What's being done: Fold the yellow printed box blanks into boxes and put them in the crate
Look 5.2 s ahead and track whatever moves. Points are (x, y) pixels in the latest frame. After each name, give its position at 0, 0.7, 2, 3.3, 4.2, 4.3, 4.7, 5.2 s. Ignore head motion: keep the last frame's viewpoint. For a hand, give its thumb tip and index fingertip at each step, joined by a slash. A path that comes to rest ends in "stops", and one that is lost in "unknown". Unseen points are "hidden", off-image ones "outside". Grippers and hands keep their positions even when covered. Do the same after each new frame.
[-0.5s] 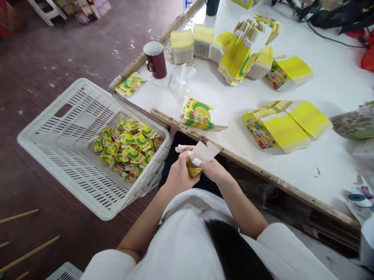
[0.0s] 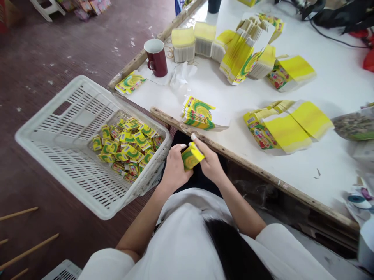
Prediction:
yellow printed box: (192, 156) (186, 158) (186, 154) (196, 155) (190, 157) (179, 153) hidden hidden
left hand: (191, 165)/(187, 147) (190, 166)/(185, 149) (182, 152)/(170, 142) (195, 166)/(184, 146) (192, 166)/(186, 148) (183, 161)/(171, 144) (168, 153)/(149, 138) (187, 157)/(177, 142)
right hand: (194, 153)/(189, 137) (193, 164)/(184, 155) (199, 162)/(190, 156) (201, 147)/(199, 137) (187, 157)/(188, 141) (189, 150)/(191, 134) (208, 117)/(210, 115) (210, 116)/(211, 113)

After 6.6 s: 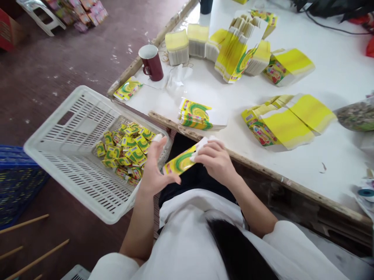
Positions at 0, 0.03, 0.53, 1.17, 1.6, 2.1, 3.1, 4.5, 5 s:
yellow printed box: (184, 160) (185, 161) (193, 158) (191, 153) (192, 155) (189, 162) (178, 160) hidden hidden
yellow printed box: hidden hidden hidden hidden hidden hidden hidden (171, 146) (176, 153)
left hand: (183, 176)/(167, 140) (188, 177)/(172, 141) (197, 167)/(186, 147) (189, 161)/(185, 150) (194, 165)/(185, 150) unknown
right hand: (198, 156)/(192, 162) (196, 158)/(190, 164) (196, 149)/(190, 155) (196, 158)/(200, 159) (201, 152)/(186, 150) (192, 162)/(183, 146) (185, 158)/(180, 145) (191, 150)/(194, 144) (184, 159)/(187, 150)

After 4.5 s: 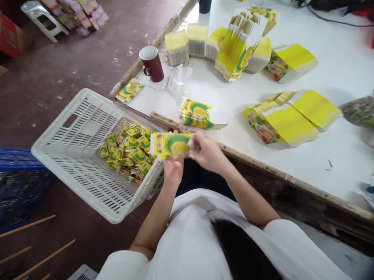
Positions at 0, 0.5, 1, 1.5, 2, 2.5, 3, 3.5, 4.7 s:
yellow printed box: (172, 145) (177, 152) (176, 159) (181, 149) (188, 155) (191, 157) (190, 154) (189, 153) (193, 160)
left hand: (174, 160)/(175, 140) (181, 154)/(174, 153) (171, 154)/(171, 156) (168, 153)/(169, 144) (196, 167)/(184, 148) (197, 169)/(186, 150) (198, 165)/(184, 144) (196, 165)/(180, 149) (196, 168)/(186, 147)
right hand: (192, 149)/(196, 143) (185, 158)/(188, 149) (187, 161)/(186, 166) (196, 151)/(188, 150) (200, 159)/(190, 161) (196, 152)/(199, 152) (206, 152)/(190, 148) (199, 164)/(183, 152) (195, 160)/(190, 142)

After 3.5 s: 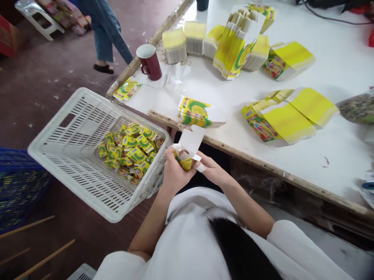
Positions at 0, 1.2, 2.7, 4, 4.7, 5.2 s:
yellow printed box: (188, 152) (192, 158) hidden hidden hidden hidden
yellow printed box: hidden hidden (196, 109) (165, 147) (184, 158) (200, 159)
left hand: (195, 163)/(178, 148) (195, 166)/(185, 146) (164, 155)/(152, 145) unknown
right hand: (198, 162)/(181, 151) (194, 159)/(189, 140) (201, 118)/(204, 113) (170, 165)/(182, 150) (185, 169)/(179, 172) (196, 154)/(194, 151)

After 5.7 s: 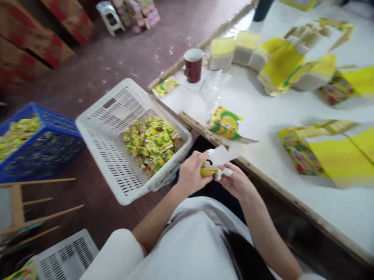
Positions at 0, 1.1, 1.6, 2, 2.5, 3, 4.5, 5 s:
yellow printed box: (213, 165) (218, 172) (217, 168) (214, 167) (220, 175) (217, 168) (219, 163) (214, 168)
left hand: (211, 173)/(210, 154) (216, 184)/(213, 162) (211, 171)/(211, 161) (213, 172)/(206, 157) (214, 181)/(214, 163) (214, 178)/(212, 157) (217, 170)/(202, 148) (209, 162)/(200, 148)
right hand: (219, 167)/(217, 169) (228, 168)/(211, 159) (220, 168)/(219, 170) (224, 174)/(222, 173) (220, 172)/(210, 158) (223, 168)/(222, 148) (229, 170)/(224, 160) (225, 177)/(220, 171)

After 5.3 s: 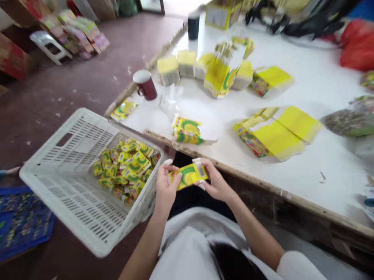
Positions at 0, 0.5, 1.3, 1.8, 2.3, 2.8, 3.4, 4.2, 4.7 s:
yellow printed box: (188, 176) (187, 175) (191, 170) (187, 167) (143, 161) hidden hidden hidden hidden
yellow printed box: hidden hidden hidden hidden hidden (188, 126) (162, 168) (178, 164) (180, 170)
left hand: (180, 174)/(172, 163) (187, 180)/(185, 165) (192, 176)/(186, 162) (199, 176)/(191, 164) (160, 166)/(138, 156) (178, 166)/(166, 154) (153, 166)/(175, 155) (156, 165)/(162, 156) (187, 177)/(176, 159)
right hand: (196, 182)/(196, 165) (191, 187)/(183, 160) (196, 167)/(192, 151) (195, 163)/(192, 148) (198, 147)/(195, 144) (196, 137)/(199, 131) (177, 180)/(183, 177) (192, 166)/(188, 172) (195, 175)/(185, 176)

